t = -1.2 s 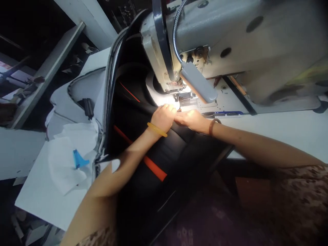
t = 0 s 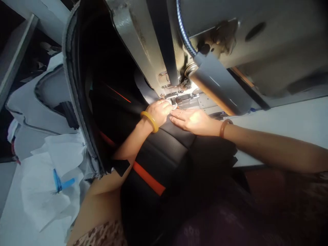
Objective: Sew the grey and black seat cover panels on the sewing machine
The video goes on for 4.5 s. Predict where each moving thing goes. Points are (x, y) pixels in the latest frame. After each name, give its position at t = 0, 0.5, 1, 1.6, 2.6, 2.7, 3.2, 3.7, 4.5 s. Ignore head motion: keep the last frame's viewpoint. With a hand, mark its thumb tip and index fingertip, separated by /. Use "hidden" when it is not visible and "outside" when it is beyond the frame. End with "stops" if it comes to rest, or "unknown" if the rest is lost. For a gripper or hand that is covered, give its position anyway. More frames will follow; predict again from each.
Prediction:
grey and black seat cover with orange stripe: (128, 137) (128, 133) (127, 133) (123, 139) (125, 141) (124, 140) (125, 133) (126, 131) (122, 128)
left hand: (168, 109)/(172, 108) (170, 108)/(173, 109) (169, 109)/(170, 109) (157, 106)/(155, 107) (162, 112)/(163, 111) (164, 109)/(168, 106) (162, 105)/(168, 106) (167, 108)/(170, 110) (163, 103)/(167, 103)
right hand: (178, 121)/(171, 120) (177, 121)/(172, 119) (178, 124)/(174, 123) (177, 123)/(170, 121) (176, 128)/(175, 127) (174, 128)/(175, 127) (174, 125)/(175, 124) (174, 121)/(176, 123) (179, 122)/(172, 120)

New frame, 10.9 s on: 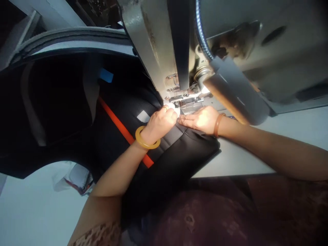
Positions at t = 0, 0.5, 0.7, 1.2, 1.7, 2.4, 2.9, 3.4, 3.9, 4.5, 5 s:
grey and black seat cover with orange stripe: (113, 116) (115, 103) (117, 99) (119, 97) (121, 92) (113, 88) (106, 107) (104, 100) (113, 98) (115, 92) (115, 93)
left hand: (171, 115)/(171, 119) (170, 113)/(171, 116) (173, 111)/(173, 115) (172, 115)/(174, 118) (175, 116)/(175, 117) (65, 64)/(31, 55) (37, 154)/(32, 164) unknown

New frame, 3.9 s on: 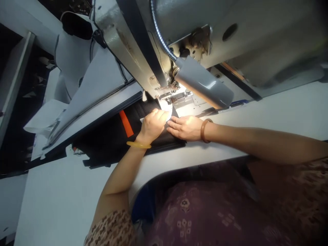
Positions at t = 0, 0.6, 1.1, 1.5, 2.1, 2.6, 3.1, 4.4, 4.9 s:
grey and black seat cover with orange stripe: (110, 103) (111, 97) (111, 98) (112, 97) (114, 95) (112, 95) (108, 97) (111, 92) (109, 91)
left hand: (163, 117)/(167, 116) (168, 115)/(170, 114) (169, 118)/(169, 120) (170, 117)/(171, 117) (166, 116)/(171, 111) (165, 116)/(170, 112) (170, 115)/(171, 114) (164, 115)/(170, 116) (166, 115)/(171, 117)
right hand: (174, 130)/(169, 129) (172, 127)/(167, 125) (179, 132)/(169, 128) (175, 129)/(169, 126) (173, 122)/(168, 121) (179, 128)/(168, 122) (172, 133)/(166, 124) (173, 128)/(168, 126) (172, 125)/(168, 123)

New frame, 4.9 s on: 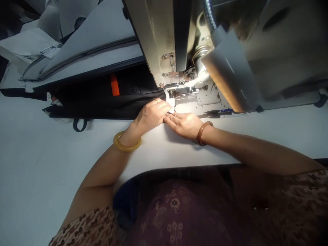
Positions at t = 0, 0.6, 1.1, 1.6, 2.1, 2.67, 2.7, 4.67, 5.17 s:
grey and black seat cover with orange stripe: (102, 65) (106, 66) (103, 63) (102, 60) (103, 55) (104, 58) (103, 58) (87, 162) (21, 214)
left hand: (166, 109)/(170, 112) (166, 112)/(171, 114) (166, 118)/(171, 116) (166, 111)/(172, 110) (167, 104)/(171, 101) (167, 103)/(170, 102) (167, 103)/(170, 102) (25, 165)/outside (111, 196)/(94, 203)
right hand: (171, 121)/(166, 118) (172, 125)/(174, 124) (179, 122)/(175, 116) (177, 116)/(175, 108) (177, 109)/(176, 102) stops

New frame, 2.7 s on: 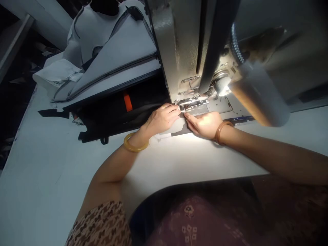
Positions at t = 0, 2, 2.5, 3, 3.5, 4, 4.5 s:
grey and black seat cover with orange stripe: (119, 82) (102, 179) (51, 245) outside outside outside outside
dark blue scissors: (240, 120) hidden (240, 124) (234, 122) (207, 154) outside outside
left hand: (178, 115)/(180, 114) (47, 187)/(24, 181) (131, 218)/(119, 228) (139, 245)/(136, 240) (133, 230)/(138, 216) (103, 239)/(110, 238) outside/(116, 232)

